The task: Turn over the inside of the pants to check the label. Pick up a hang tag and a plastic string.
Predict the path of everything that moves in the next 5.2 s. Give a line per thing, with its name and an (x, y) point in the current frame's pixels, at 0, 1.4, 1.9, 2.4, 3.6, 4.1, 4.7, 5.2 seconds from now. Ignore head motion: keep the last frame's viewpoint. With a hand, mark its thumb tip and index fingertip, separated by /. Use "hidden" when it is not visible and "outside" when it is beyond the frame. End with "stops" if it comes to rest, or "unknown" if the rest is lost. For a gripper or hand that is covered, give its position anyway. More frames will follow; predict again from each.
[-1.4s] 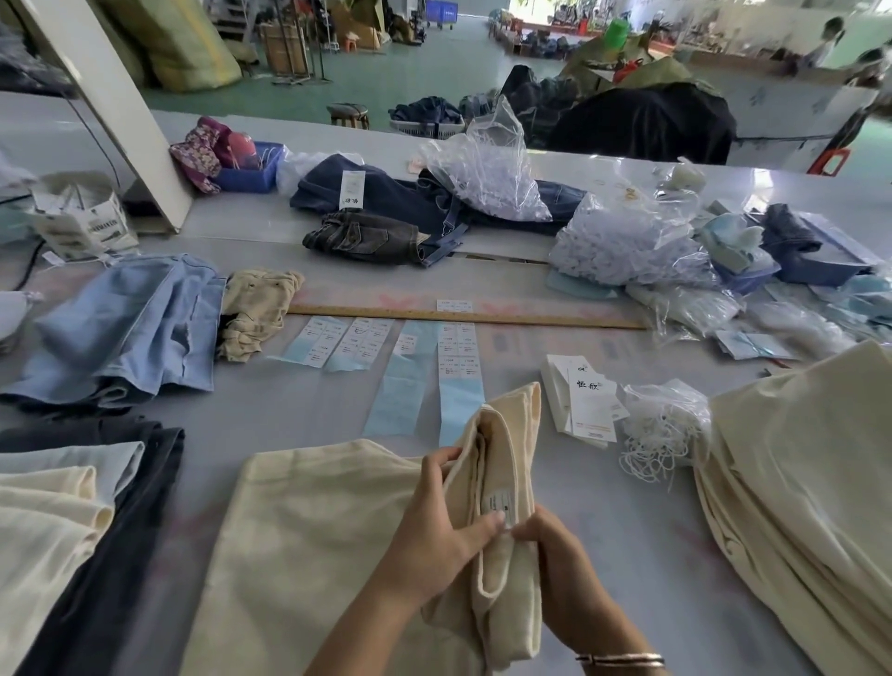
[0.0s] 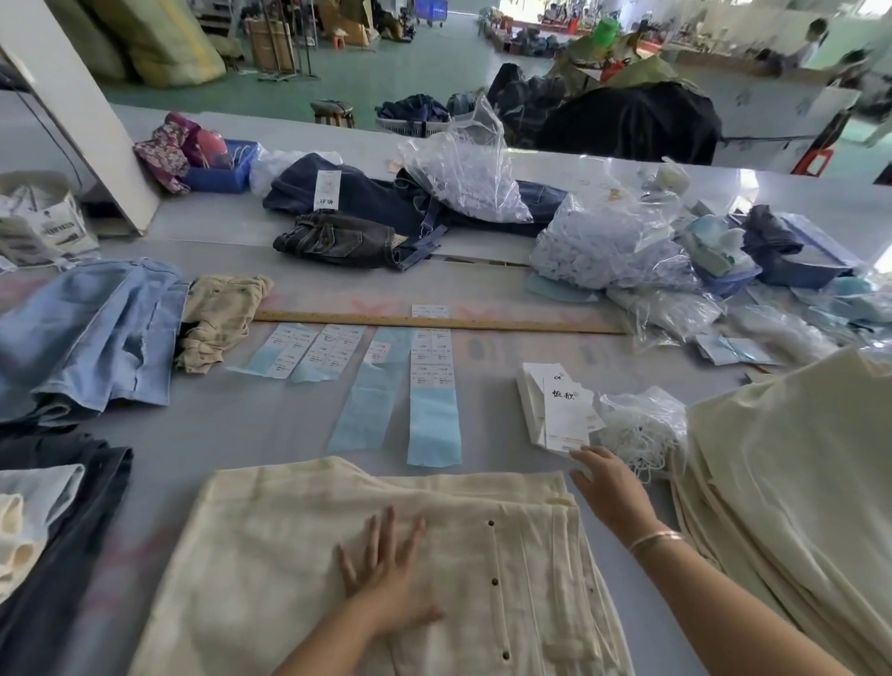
white hang tag: (566, 415) (493, 408) (374, 447) (408, 457) (406, 456) (390, 417) (399, 461) (431, 491)
small white sticker: hidden hidden hidden (421, 388) (424, 372) (444, 376) (406, 462) (435, 488)
left hand: (442, 611)/(418, 515) (410, 462)/(436, 461) (372, 428)/(377, 433) (411, 440)/(415, 425) (411, 438)/(419, 428) (385, 400)/(395, 400) (382, 443)/(404, 435) (427, 465)/(442, 472)
right hand: (575, 474)/(571, 454) (499, 437)/(503, 426) (421, 397)/(412, 390) (426, 398)/(420, 385) (423, 373)/(431, 372) (440, 393)/(435, 392) (411, 483)/(401, 463) (438, 596)/(434, 522)

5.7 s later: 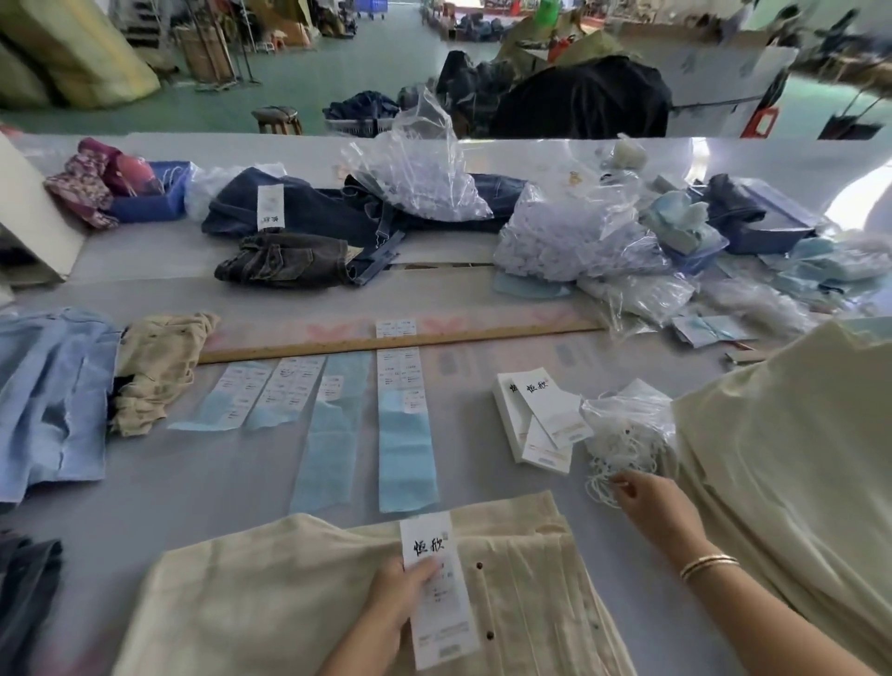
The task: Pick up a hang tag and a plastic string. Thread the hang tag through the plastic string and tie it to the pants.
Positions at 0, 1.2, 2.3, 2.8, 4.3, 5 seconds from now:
white hang tag: (439, 588) (438, 583) hidden (543, 528) outside outside
white plastic string: (613, 481) (628, 414) (637, 383) (569, 423) hidden hidden
small white sticker: (440, 585) (439, 580) hidden (544, 531) outside outside
left hand: (442, 567)/(446, 570) (437, 560)/(440, 566) (625, 449)/(626, 427) (548, 501)/(565, 489) (409, 654)/(435, 642) (408, 630)/(419, 645)
right hand: (614, 493)/(610, 489) (627, 397)/(622, 400) (637, 378)/(636, 384) (573, 413)/(564, 421) (415, 629)/(407, 644) (435, 608)/(397, 602)

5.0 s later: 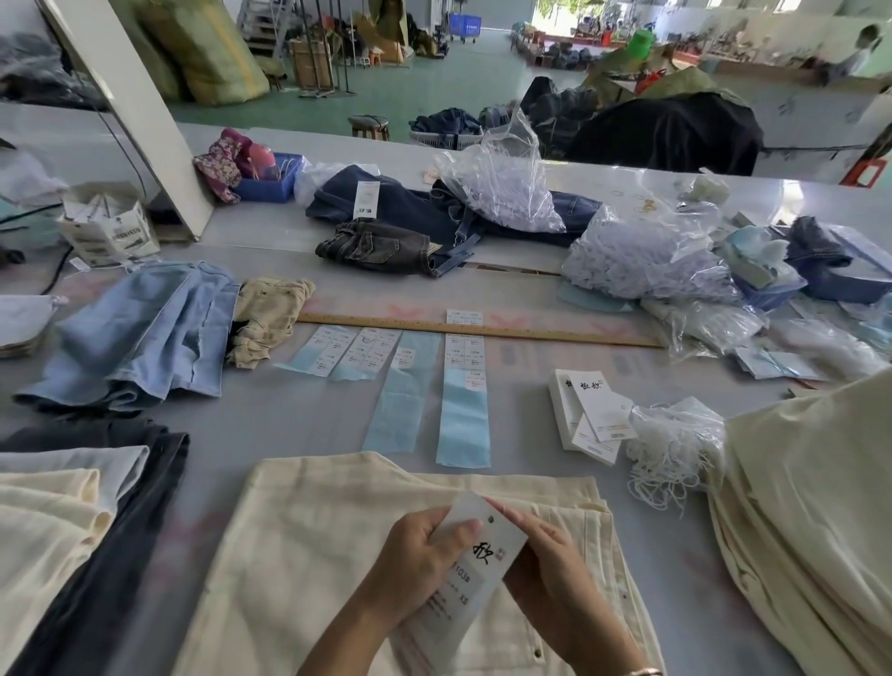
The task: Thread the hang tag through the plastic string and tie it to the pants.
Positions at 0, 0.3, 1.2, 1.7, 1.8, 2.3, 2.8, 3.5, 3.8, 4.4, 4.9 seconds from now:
white hang tag: (457, 583) (460, 588) (446, 593) (483, 619) (488, 616) (518, 650) (553, 627) (568, 594) (578, 582) (575, 591) (579, 594)
white plastic string: hidden hidden (508, 514) (521, 522) (527, 523) (534, 562) (555, 562) (578, 521) (586, 507) (588, 500) (590, 515)
small white sticker: (461, 585) (457, 591) (447, 590) (488, 619) (495, 617) hidden hidden hidden hidden hidden hidden
left hand: (483, 518)/(483, 543) (481, 520)/(495, 535) (477, 521)/(466, 551) (498, 542)/(485, 585) (500, 542)/(502, 579) (533, 563)/(543, 568) (574, 541)/(578, 545) (577, 493)/(577, 500) (580, 488)/(580, 490) (585, 492)/(582, 496) (582, 511)/(581, 513)
right hand: (500, 514)/(469, 506) (498, 524)/(478, 524) (510, 535)/(473, 536) (495, 541)/(488, 546) (509, 534)/(496, 544) (528, 574)/(520, 594) (559, 554)/(535, 548) (568, 513)/(554, 517) (599, 502)/(593, 492) (589, 510)/(592, 511) (589, 520)/(592, 528)

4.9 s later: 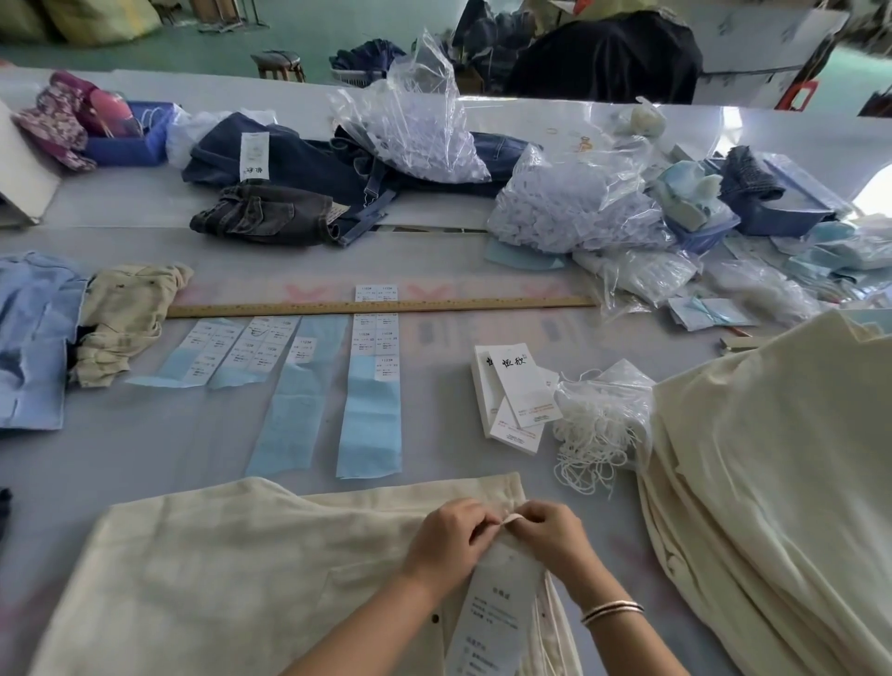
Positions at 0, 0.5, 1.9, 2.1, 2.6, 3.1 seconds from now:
white hang tag: (495, 613) (493, 610) (485, 600) (485, 602) (482, 626) (483, 590)
white plastic string: (507, 520) (495, 512) (477, 511) (477, 513) hidden hidden
left hand: (497, 519)/(498, 518) (474, 503)/(476, 491) (478, 502)/(479, 514) (479, 503)/(479, 516) (488, 493)/(504, 512) (307, 523)/(292, 493)
right hand: (508, 523)/(508, 534) (513, 496)/(512, 506) (478, 513)/(475, 511) (478, 515)/(478, 518) (486, 515)/(469, 499) (493, 548)/(490, 504)

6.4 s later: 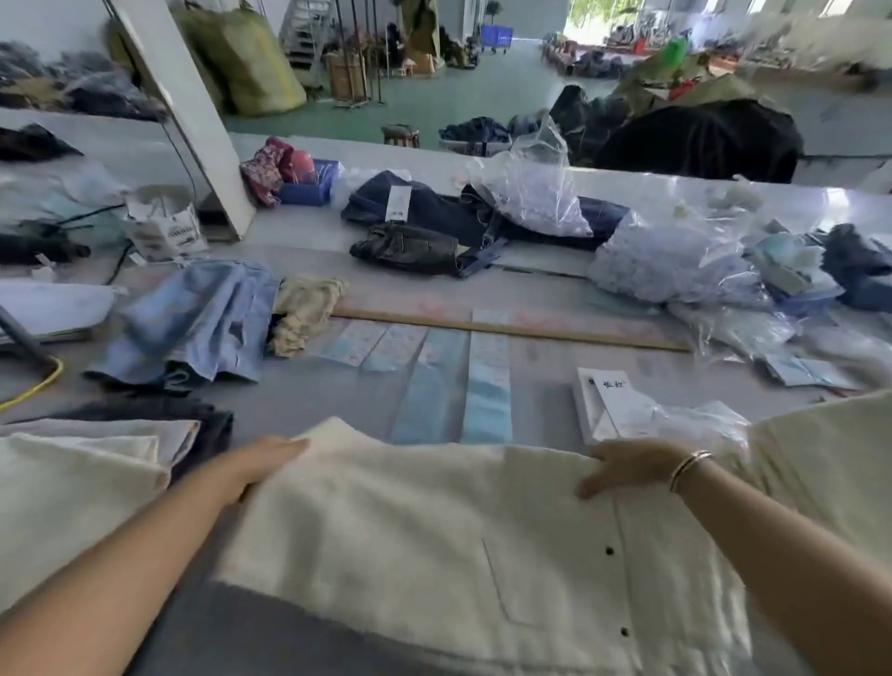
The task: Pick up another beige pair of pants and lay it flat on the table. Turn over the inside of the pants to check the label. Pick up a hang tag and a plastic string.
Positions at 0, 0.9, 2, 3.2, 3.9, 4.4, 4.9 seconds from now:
beige pants: (481, 544) (422, 550) (416, 544) (423, 548) (444, 508) stops
left hand: (308, 445)/(301, 460) (529, 504)/(531, 504) (483, 471)/(495, 469) (448, 501)/(453, 456) (527, 563)/(506, 486) (522, 575)/(500, 484) (522, 574)/(502, 484)
right hand: (574, 493)/(588, 478) (526, 551)/(530, 512) (534, 498)/(509, 506) (537, 506)/(506, 486) (694, 525)/(683, 513) (613, 428)/(622, 428) (623, 424)/(620, 428)

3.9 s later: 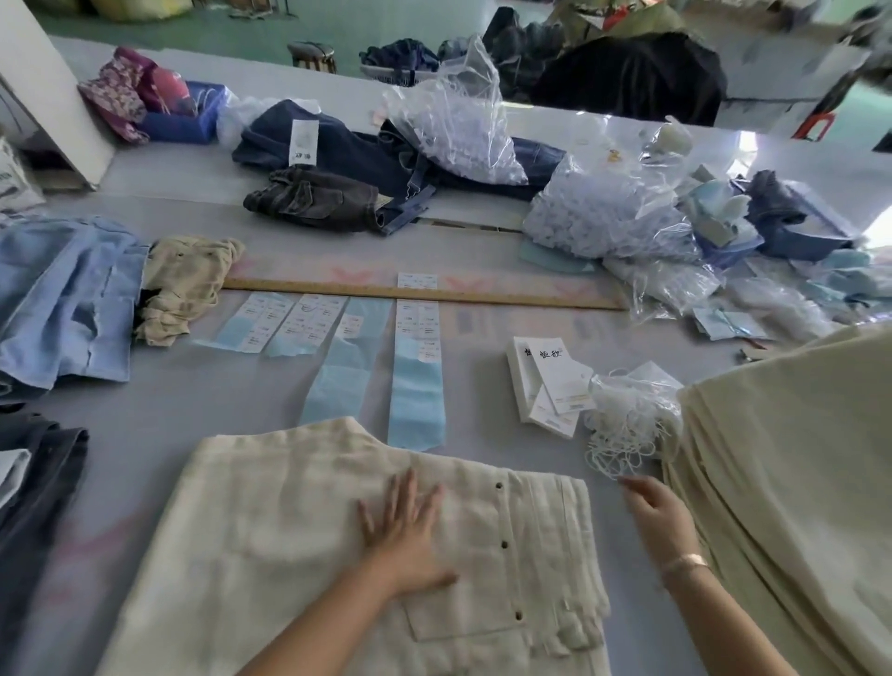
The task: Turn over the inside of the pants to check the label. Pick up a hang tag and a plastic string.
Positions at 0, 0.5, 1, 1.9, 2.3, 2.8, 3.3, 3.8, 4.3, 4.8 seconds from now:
white hang tag: (560, 375) (558, 366) (544, 373) (560, 370) (468, 359) (410, 418) (412, 418) (389, 370) (385, 410) (412, 463)
small white sticker: hidden hidden (426, 352) (426, 352) (426, 352) (426, 352) (423, 351) (457, 301) (399, 413) (424, 472)
left hand: (462, 565)/(438, 480) (457, 577)/(431, 479) (456, 576)/(433, 479) (548, 416)/(548, 398) (464, 345)/(488, 357) (420, 390)/(420, 382) (417, 403)/(419, 369) (389, 365)/(398, 369) (376, 391)/(421, 391) (413, 450)/(435, 446)
right hand: (630, 503)/(619, 490) (550, 403)/(559, 401) (561, 399)/(557, 403) (574, 375)/(576, 382) (477, 417)/(480, 402) (431, 362)/(424, 341) (419, 349)/(423, 354) (479, 309)/(474, 306) (422, 425)/(409, 414) (433, 515)/(420, 496)

